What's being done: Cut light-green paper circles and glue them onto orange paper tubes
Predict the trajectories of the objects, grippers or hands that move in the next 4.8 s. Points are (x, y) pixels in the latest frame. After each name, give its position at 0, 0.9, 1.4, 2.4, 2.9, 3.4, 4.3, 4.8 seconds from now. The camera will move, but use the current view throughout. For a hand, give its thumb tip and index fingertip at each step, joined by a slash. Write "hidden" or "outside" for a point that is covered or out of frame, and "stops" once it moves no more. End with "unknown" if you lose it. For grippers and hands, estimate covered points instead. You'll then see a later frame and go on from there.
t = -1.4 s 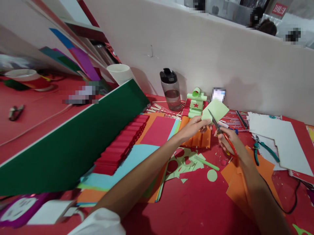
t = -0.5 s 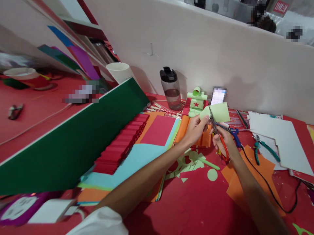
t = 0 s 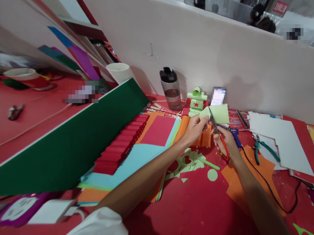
light-green paper sheet: (217, 114) (218, 117) (218, 119) (216, 120) (216, 120) (216, 120) (215, 122) (212, 123)
left hand: (211, 115)/(205, 125) (212, 117)/(209, 126) (212, 119)/(208, 127) (211, 118)/(205, 127) (211, 118)/(203, 126) (211, 118)/(203, 126) (210, 122)/(207, 128) (209, 124)/(205, 130)
right hand: (212, 133)/(210, 136) (215, 133)/(213, 136) (213, 134)/(215, 138) (214, 134)/(212, 136) (216, 135)/(211, 135) (215, 135)/(211, 136) (213, 135)/(215, 139) (215, 135)/(214, 140)

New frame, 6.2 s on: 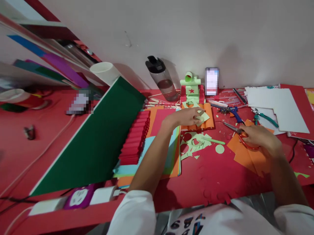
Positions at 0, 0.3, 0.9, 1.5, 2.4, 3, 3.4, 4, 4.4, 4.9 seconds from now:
scissors with red and yellow handles: (241, 133) (247, 137) (246, 139) stops
light-green paper sheet: hidden (201, 119) (202, 111) (222, 113) (222, 118) (232, 117) (231, 118) (230, 117) (232, 114) (234, 112)
light-green paper circle: hidden hidden (196, 104) (197, 99) (215, 110) hidden hidden hidden (205, 135) (212, 144)
right hand: (244, 136)/(240, 133) (250, 142)/(246, 137) (219, 130)/(218, 116) (223, 112)/(222, 107) (221, 116)/(224, 113) (232, 112)/(233, 109) (231, 113)/(232, 110) (231, 114)/(230, 108) (233, 110)/(233, 106) (235, 108)/(236, 105)

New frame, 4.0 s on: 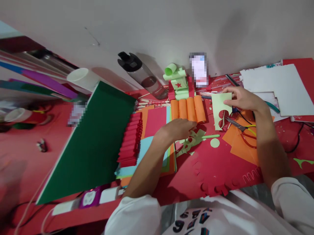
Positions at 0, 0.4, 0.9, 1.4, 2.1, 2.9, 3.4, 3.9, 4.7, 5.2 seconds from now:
light-green paper sheet: (222, 108) (224, 104) (225, 102) (225, 102) (227, 98) (230, 94) (231, 91) (231, 91) stops
light-green paper circle: hidden (198, 130) (205, 139) hidden hidden (213, 141) (195, 125) (188, 128) (177, 131) (151, 121)
light-green paper scrap with holes: (186, 144) (186, 144) (186, 144) (186, 144) (186, 144) (186, 144) (186, 144) (186, 144) (174, 141) (155, 134)
left hand: (188, 132)/(191, 132) (194, 130)/(193, 133) (205, 139)/(201, 141) unknown
right hand: (222, 104)/(221, 98) (224, 100)/(225, 95) (225, 97)/(227, 93) (224, 96)/(226, 90) (228, 92)/(229, 85) (231, 86)/(234, 80) (235, 84)/(236, 76) (233, 83)/(235, 77) (236, 85)/(236, 77) (237, 85)/(237, 77)

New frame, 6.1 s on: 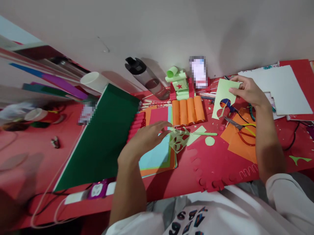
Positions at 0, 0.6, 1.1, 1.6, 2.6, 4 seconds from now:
light-green paper sheet: (225, 97) (212, 101) (210, 111) (214, 119) stops
light-green paper circle: (172, 129) hidden hidden hidden hidden (214, 121)
left hand: (169, 130)/(172, 127) (215, 98)/(210, 97) (210, 110)/(207, 103) (203, 120)/(206, 115) (217, 135)/(215, 126) (209, 135)/(214, 126)
right hand: (226, 91)/(228, 86) (214, 102)/(214, 97) (212, 110)/(214, 107) (217, 117)/(221, 116) (222, 113)/(220, 112) (216, 118)/(216, 118)

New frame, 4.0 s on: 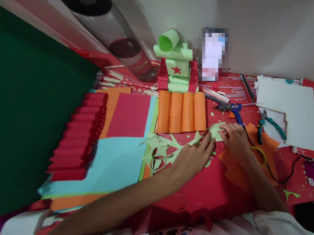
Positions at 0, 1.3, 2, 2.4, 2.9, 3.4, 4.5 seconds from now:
green pen: hidden hidden (217, 158) (254, 148) (235, 140) (245, 126) (259, 127)
right hand: (219, 130)/(218, 129) (229, 139)/(225, 141) (219, 153)/(219, 151) (261, 135)/(259, 131) (229, 135)/(228, 134) (240, 125)/(237, 130) (254, 123)/(247, 124)

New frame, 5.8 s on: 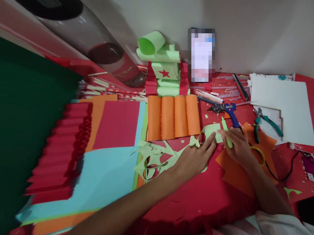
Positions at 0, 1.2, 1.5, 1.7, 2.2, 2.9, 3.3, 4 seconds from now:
green pen: (227, 133) (234, 136) (234, 136) (234, 136) (234, 137) (234, 137) stops
left hand: (200, 153)/(214, 141) (200, 152)/(214, 140) (200, 152)/(214, 140) (201, 152)/(215, 140) (201, 152)/(214, 140) (204, 151)/(214, 139) (204, 150)/(214, 139) (204, 145)/(216, 137)
right hand: (223, 137)/(216, 134) (225, 134)/(223, 135) (225, 134)/(224, 135) (226, 134)/(224, 136) (226, 134)/(224, 137) (226, 135)/(225, 138) stops

